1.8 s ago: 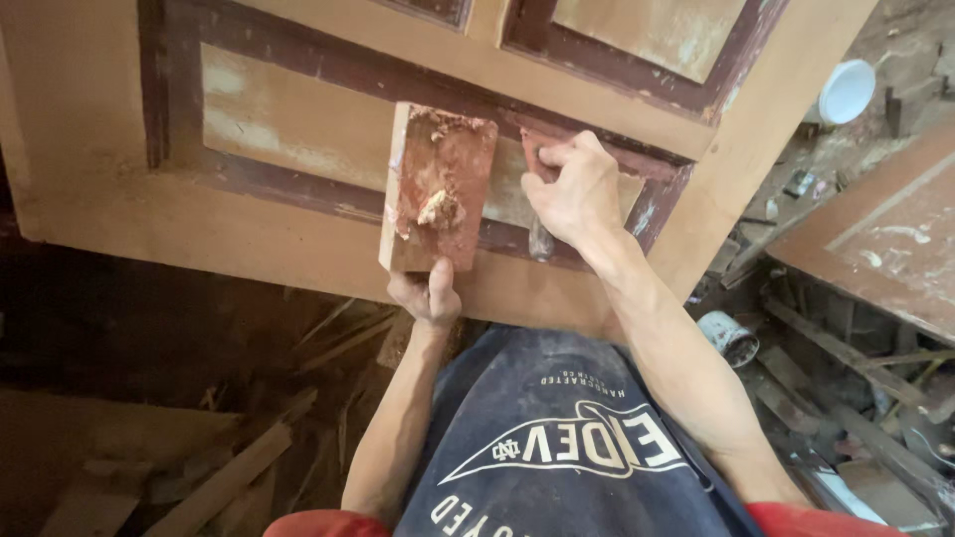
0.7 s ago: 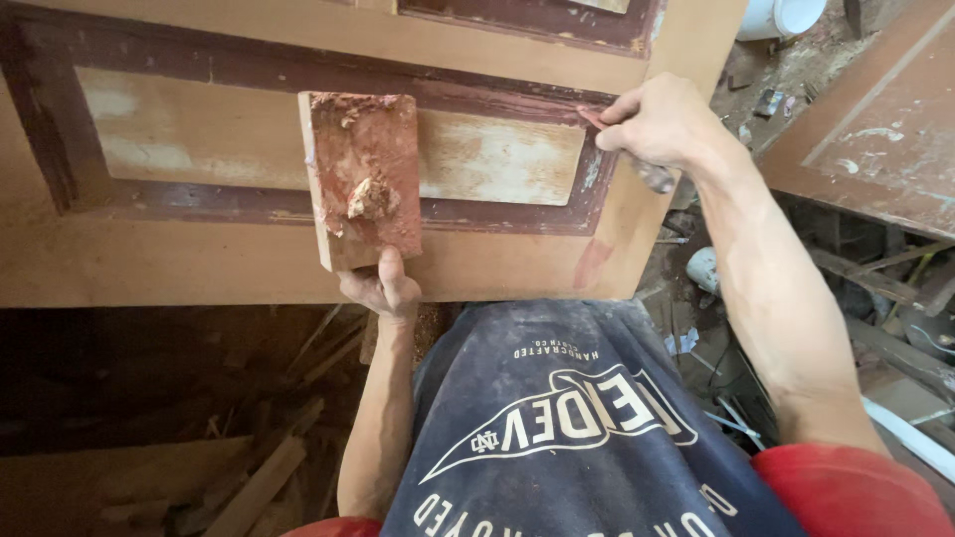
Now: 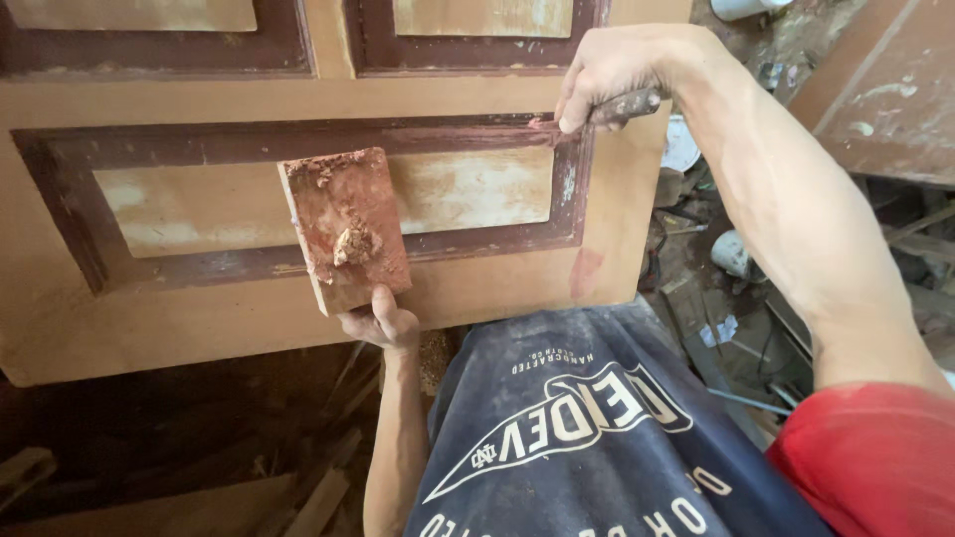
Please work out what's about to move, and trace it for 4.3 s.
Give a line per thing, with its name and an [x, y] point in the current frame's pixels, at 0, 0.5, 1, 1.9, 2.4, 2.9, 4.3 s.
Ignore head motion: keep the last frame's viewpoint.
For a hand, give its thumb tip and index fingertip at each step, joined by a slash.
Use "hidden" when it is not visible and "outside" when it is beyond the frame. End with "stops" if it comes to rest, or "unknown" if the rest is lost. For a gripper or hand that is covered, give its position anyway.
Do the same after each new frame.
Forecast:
putty knife: [589, 116] [557, 158] [611, 154] [572, 175] [566, 170] [560, 175] [505, 165]
right hand: [570, 131]/[566, 131] [546, 161]/[551, 161] [606, 166]/[600, 133] [559, 180]/[572, 151] [556, 178]/[566, 148] [550, 181]/[557, 158] [495, 173]/[499, 153]

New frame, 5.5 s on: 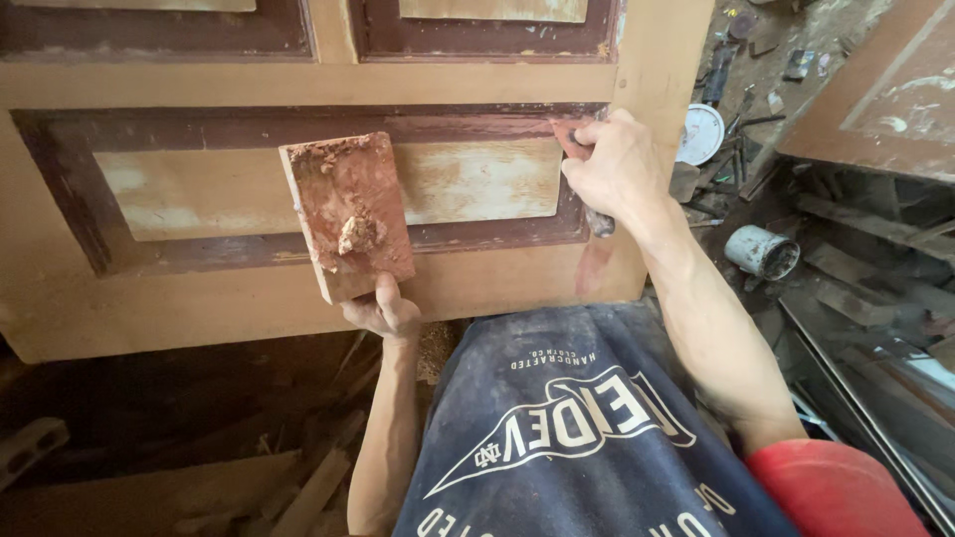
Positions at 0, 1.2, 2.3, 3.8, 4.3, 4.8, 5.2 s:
wooden block with pink putty: [348, 216] [360, 216] [353, 222] [360, 227] [362, 221] stops
putty knife: [580, 161] [570, 154] [563, 174] [580, 169] [585, 168] [580, 162] [606, 137]
left hand: [384, 280]/[336, 255] [392, 280]/[348, 258] [389, 282]/[337, 261] [398, 285]/[342, 265] [400, 283]/[348, 261] [403, 284]/[348, 262] [403, 280]/[363, 264]
right hand: [575, 163]/[581, 142] [562, 162]/[564, 138] [550, 177]/[557, 150] [569, 176]/[573, 149] [574, 173]/[578, 139] [572, 172]/[569, 145] [585, 152]/[577, 140]

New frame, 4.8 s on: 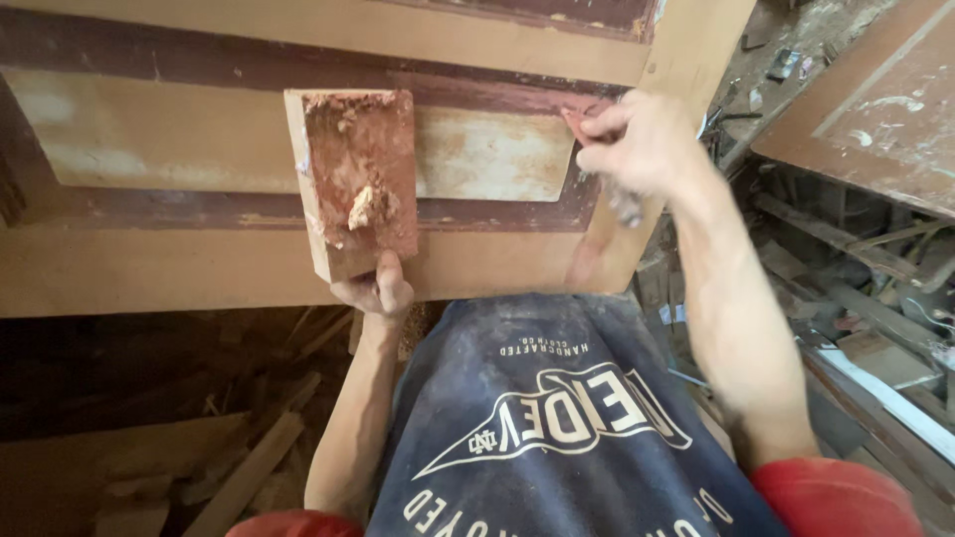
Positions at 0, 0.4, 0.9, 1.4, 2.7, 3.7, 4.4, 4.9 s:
wooden block with pink putty: [354, 183] [351, 180] [353, 182] [350, 180] [356, 183] [480, 147] [370, 172] [368, 174]
putty knife: [595, 149] [630, 127] [593, 149] [692, 132] [647, 114] [572, 262] [585, 169] [576, 160]
left hand: [385, 260]/[325, 230] [385, 254]/[340, 232] [384, 257]/[343, 221] [382, 254]/[331, 224] [385, 252]/[320, 221] [432, 254]/[418, 237] [377, 251]/[337, 204] [377, 250]/[337, 207]
right hand: [586, 159]/[585, 129] [606, 140]/[596, 124] [577, 149]/[569, 125] [692, 149]/[687, 113] [664, 136]/[643, 109] [555, 259]/[559, 227] [571, 175]/[601, 139] [565, 159]/[579, 133]

